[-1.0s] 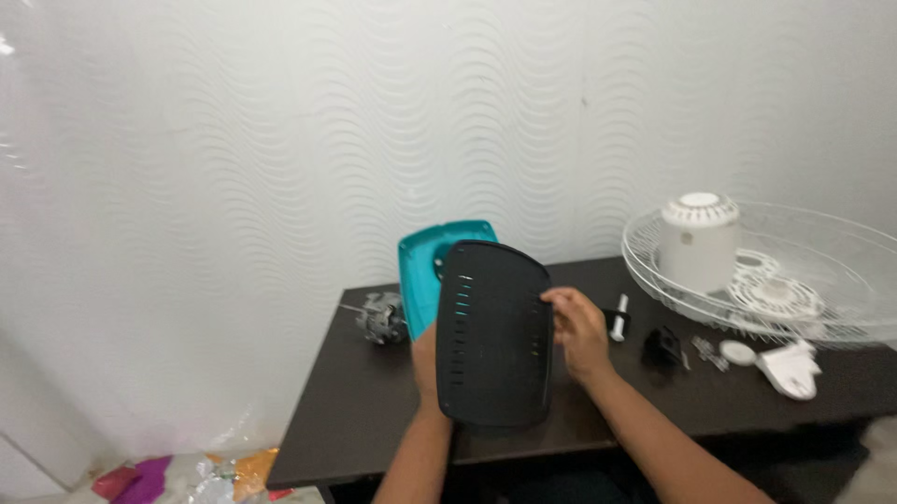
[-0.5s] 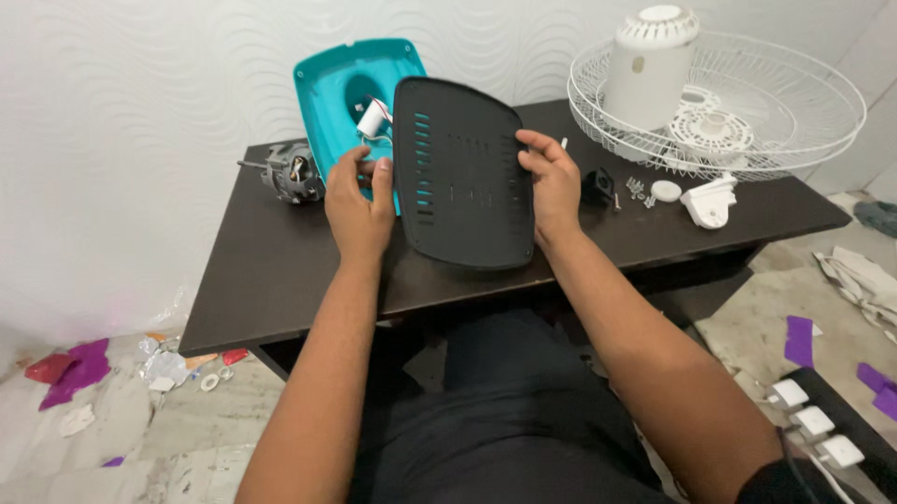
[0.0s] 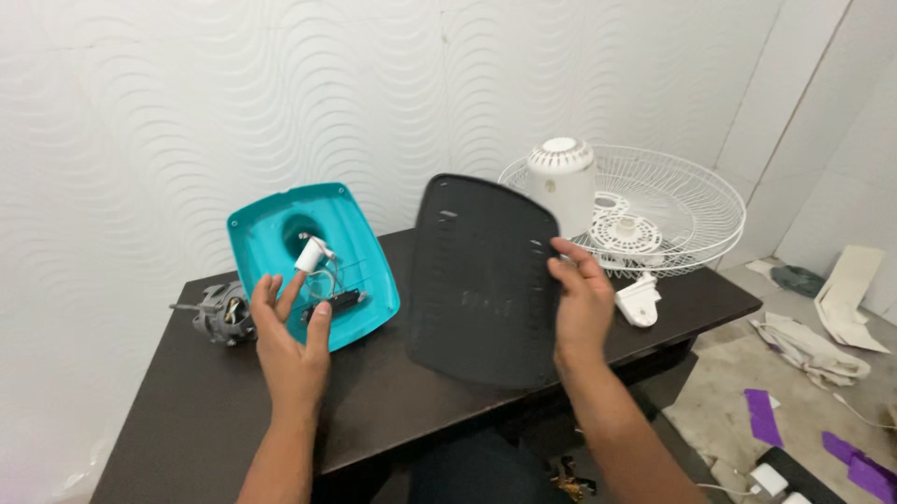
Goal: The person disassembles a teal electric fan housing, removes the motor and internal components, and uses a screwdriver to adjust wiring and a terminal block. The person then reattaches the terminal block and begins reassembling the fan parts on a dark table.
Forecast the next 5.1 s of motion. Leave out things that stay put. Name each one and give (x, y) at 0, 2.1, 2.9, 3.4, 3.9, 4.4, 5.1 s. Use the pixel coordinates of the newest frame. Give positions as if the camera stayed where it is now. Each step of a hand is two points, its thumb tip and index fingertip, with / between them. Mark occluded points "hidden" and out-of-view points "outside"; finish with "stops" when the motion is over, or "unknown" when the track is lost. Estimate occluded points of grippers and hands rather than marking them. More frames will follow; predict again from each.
black plastic base cover: (485, 283) (591, 240) stops
teal fan base housing: (313, 266) (319, 274) (323, 274) (330, 272) (354, 275) (358, 281) (361, 281)
yellow screwdriver: hidden (409, 324) (415, 324) (426, 284) (402, 310) (396, 329) (387, 337)
small metal screw: hidden hidden (317, 323) (317, 323) (349, 326) (351, 334) (355, 336)
left hand: (323, 304)/(269, 275) (307, 317)/(291, 308) (277, 327)/(264, 314) (288, 331)/(258, 307) (333, 332)/(315, 303) (342, 331)/(336, 307) (349, 331)/(344, 313)
right hand: (555, 262)/(556, 240) (625, 235)/(625, 229) (422, 335)/(421, 305) (442, 276)/(444, 288) (405, 315)/(415, 298) (397, 322)/(410, 320) (384, 338)/(404, 330)

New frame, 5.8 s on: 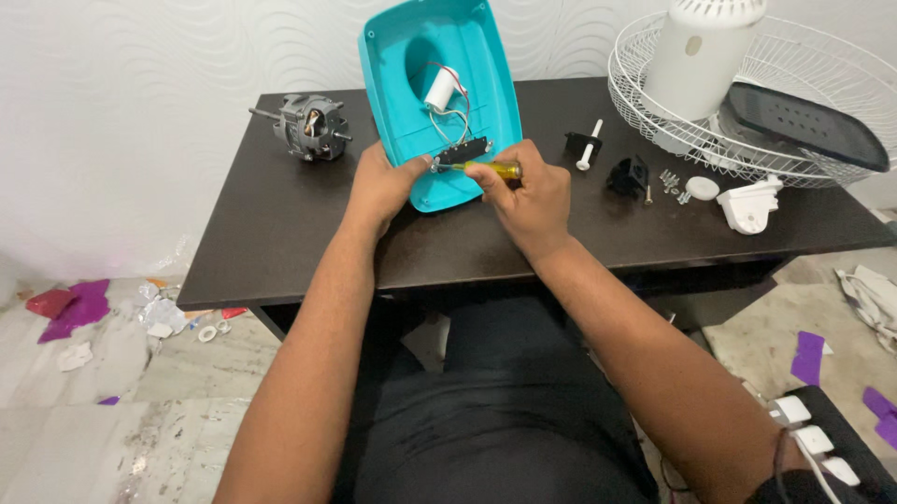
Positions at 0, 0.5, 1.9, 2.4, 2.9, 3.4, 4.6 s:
left hand: (426, 159)/(425, 145) (425, 161)/(424, 146) (427, 162)/(421, 146) (419, 176)/(420, 149) (418, 179)/(416, 144) (413, 177)/(413, 136) (410, 176)/(404, 132)
right hand: (469, 167)/(497, 168) (462, 173)/(489, 174) (461, 180)/(480, 171) (458, 182)/(481, 170) (461, 187)/(473, 176) (477, 165)/(485, 173) (465, 190)/(467, 182)

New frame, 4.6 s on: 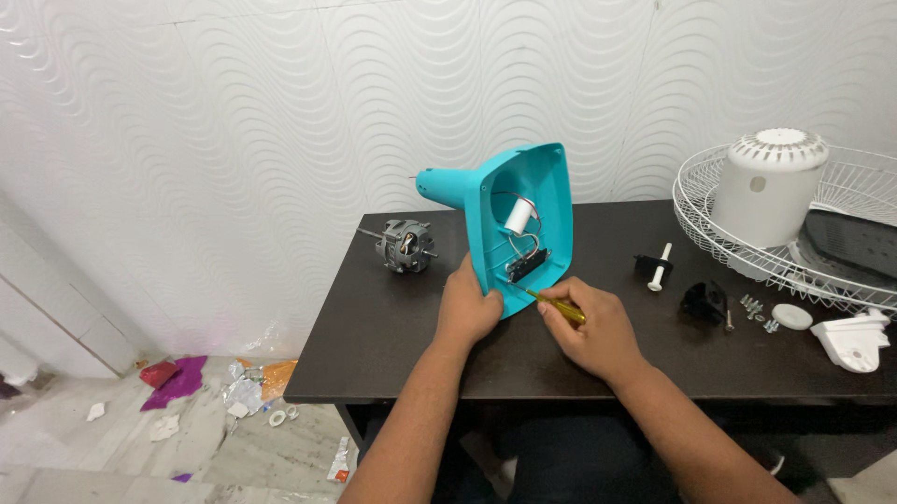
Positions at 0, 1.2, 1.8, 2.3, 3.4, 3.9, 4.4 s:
left hand: (490, 289)/(486, 251) (493, 288)/(485, 251) (508, 287)/(489, 259) stops

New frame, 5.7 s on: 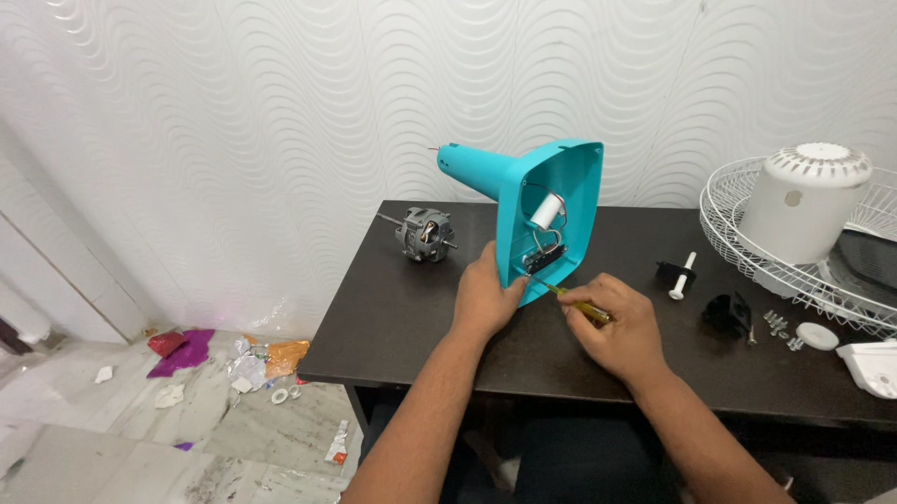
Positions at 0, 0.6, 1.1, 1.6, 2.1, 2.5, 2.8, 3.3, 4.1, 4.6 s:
yellow screwdriver: (577, 302) (582, 304) (573, 276) (544, 258) (549, 257) (550, 255) (545, 259) (543, 259) (562, 252) (644, 261)
right hand: (566, 310)/(562, 298) (569, 297)/(566, 285) (546, 293)/(546, 282) (532, 289)/(531, 275) (532, 287)/(535, 276) (530, 291)/(536, 281) (531, 294)/(538, 285) (531, 292)/(536, 282) (539, 286)/(549, 278) (615, 280)/(627, 285)

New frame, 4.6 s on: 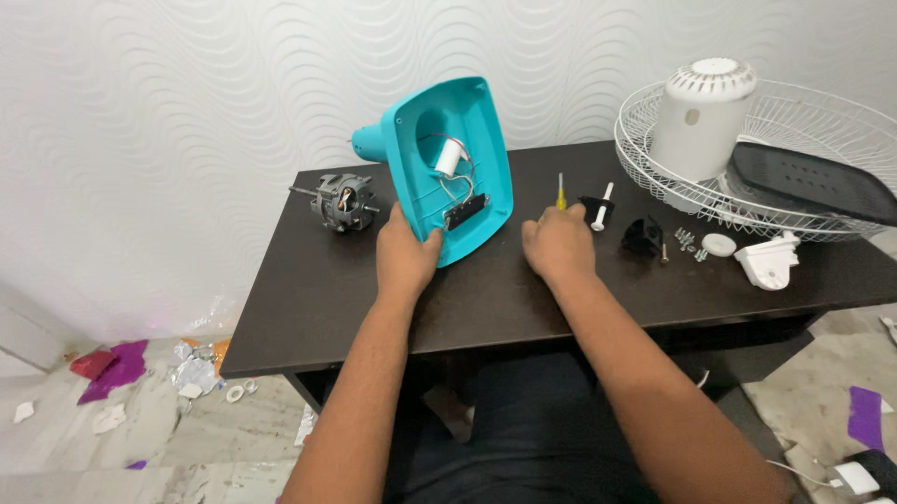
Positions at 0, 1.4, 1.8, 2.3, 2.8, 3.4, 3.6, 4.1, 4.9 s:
yellow screwdriver: (561, 200) (542, 229) (542, 229) (542, 229) (542, 229) (542, 229) (542, 229) (542, 229) (526, 232)
small metal screw: hidden (736, 255) (734, 259) (706, 265) (705, 265) (705, 271) (704, 266) (704, 266) hidden
left hand: (437, 232)/(413, 207) (434, 231)/(412, 211) (434, 231)/(411, 210) (437, 233)/(414, 213) (437, 232)/(412, 209) (435, 234)/(408, 211) (435, 233)/(411, 212) (431, 231)/(409, 208) (408, 224)/(398, 198)
right hand: (535, 223)/(549, 226) (735, 261)/(744, 250) (735, 263)/(737, 252) (711, 270)/(720, 263) (708, 269)/(718, 260) (708, 284)/(709, 273) (709, 283)/(711, 270) (704, 277)/(706, 266) (529, 243)/(545, 236)

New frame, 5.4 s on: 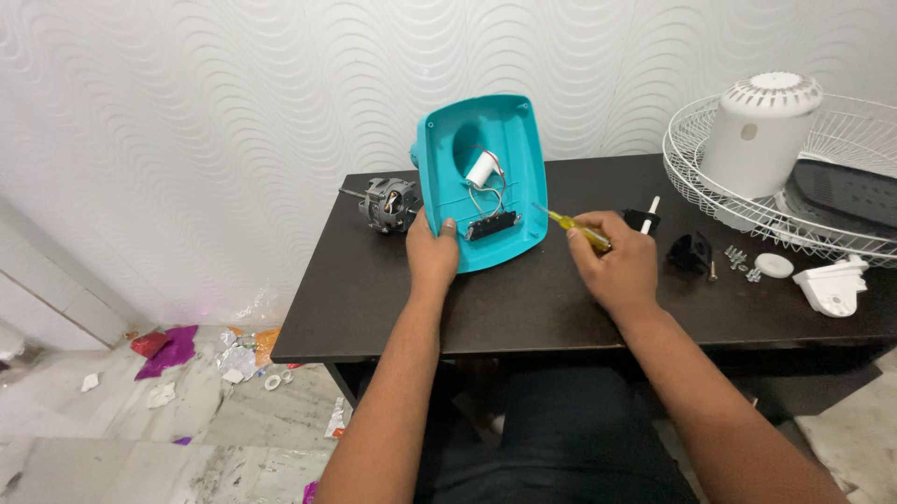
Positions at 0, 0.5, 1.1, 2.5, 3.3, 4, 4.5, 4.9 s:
teal fan base housing: (482, 181) (485, 184) (490, 185) (500, 184) stops
left hand: (449, 219)/(440, 201) (486, 220)/(459, 209) (489, 228)/(457, 209) (494, 239)/(466, 207) stops
right hand: (573, 231)/(579, 221) (567, 228)/(574, 235) (565, 229)/(570, 240) (569, 229)/(568, 233) (559, 240)/(562, 225) (558, 238)/(559, 228) (562, 237)/(563, 232) (560, 244)/(560, 228)

